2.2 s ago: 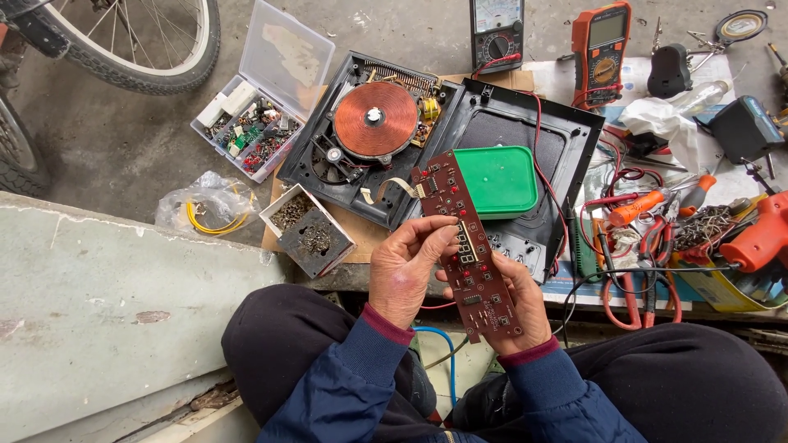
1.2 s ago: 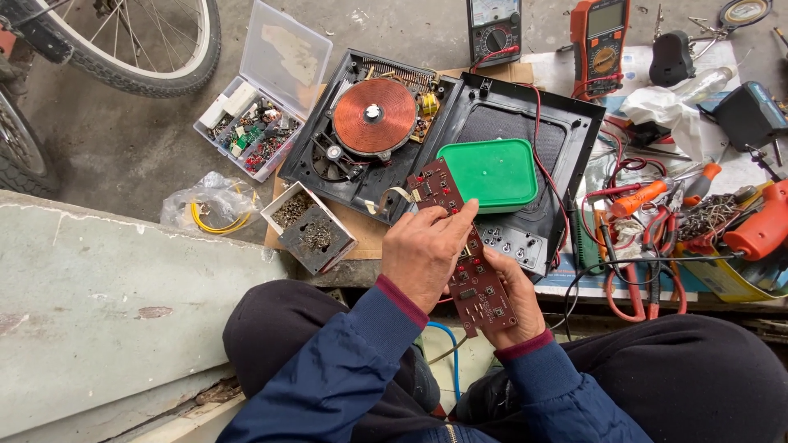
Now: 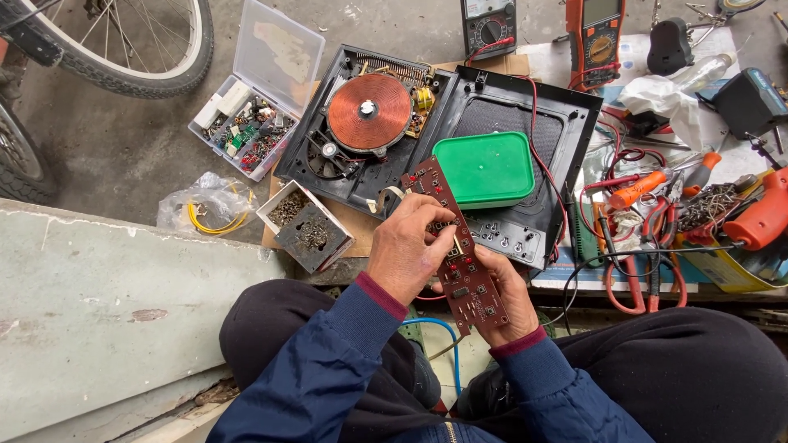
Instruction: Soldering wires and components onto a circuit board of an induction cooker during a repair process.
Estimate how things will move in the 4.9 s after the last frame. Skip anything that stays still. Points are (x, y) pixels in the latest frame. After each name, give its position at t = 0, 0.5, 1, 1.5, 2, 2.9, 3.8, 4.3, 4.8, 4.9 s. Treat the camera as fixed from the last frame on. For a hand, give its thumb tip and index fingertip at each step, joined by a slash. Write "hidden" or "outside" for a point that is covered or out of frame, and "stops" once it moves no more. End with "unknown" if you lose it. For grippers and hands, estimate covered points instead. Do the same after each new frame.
left hand: (451, 229)/(452, 220) (450, 227)/(450, 221) (451, 232)/(451, 218) (447, 217)/(443, 212) (441, 220)/(433, 210) (443, 220)/(440, 210) (440, 222)/(440, 210) (445, 225)/(444, 206) (448, 224)/(460, 198) (447, 224)/(459, 199)

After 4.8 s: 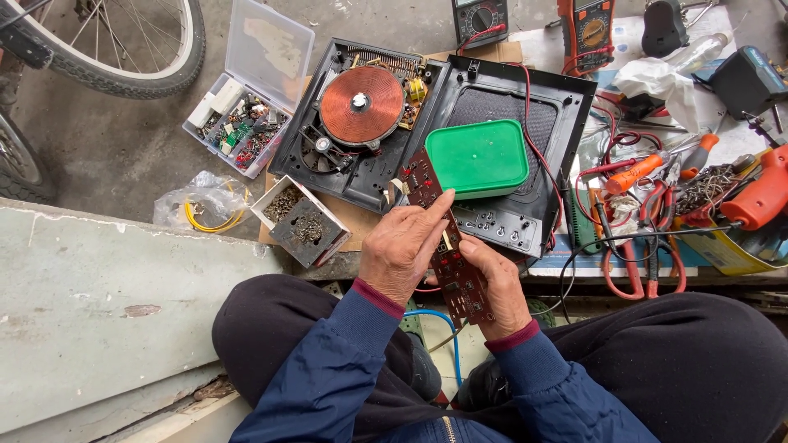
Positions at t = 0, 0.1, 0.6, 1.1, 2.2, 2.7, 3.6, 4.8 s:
reddish-brown circuit board with digit display: (447, 240) (446, 240) (445, 241) (445, 242) (443, 243) (445, 242) (458, 179) (456, 168)
left hand: (442, 218)/(452, 192) (442, 218)/(451, 193) (438, 220)/(446, 192) (438, 223)/(444, 190) (437, 226)/(441, 188) (429, 218)/(417, 174) (429, 181)/(408, 154) (423, 162)/(411, 140)
right hand: (461, 247)/(448, 232) (461, 247)/(448, 232) (459, 249)/(448, 234) (461, 251)/(451, 236) (459, 252)/(449, 240) (460, 242)/(448, 229) (447, 219)/(465, 190) (464, 215)/(469, 189)

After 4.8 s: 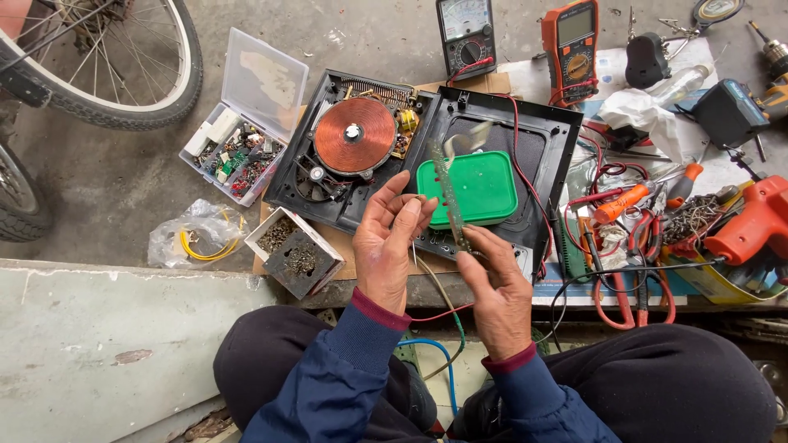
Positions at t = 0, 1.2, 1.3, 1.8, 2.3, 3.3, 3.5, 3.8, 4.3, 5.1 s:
reddish-brown circuit board with digit display: (451, 209) (455, 237) (453, 237) (448, 244) (448, 245) stops
left hand: (417, 204)/(404, 178) (457, 223)/(467, 192) (453, 222)/(464, 191) (443, 227)/(462, 193) (441, 230)/(459, 194) (443, 228)/(455, 191) (442, 228)/(451, 190) (439, 232)/(443, 190) (439, 236)/(437, 188) (436, 233)/(431, 194)
right hand: (458, 257)/(464, 231) (482, 258)/(468, 237) (477, 260)/(465, 239) (470, 260)/(461, 241) (468, 261)/(459, 241) (464, 261)/(455, 241) (464, 260)/(455, 242) (463, 259)/(454, 242) (460, 259)/(451, 243) (455, 258)/(448, 242)

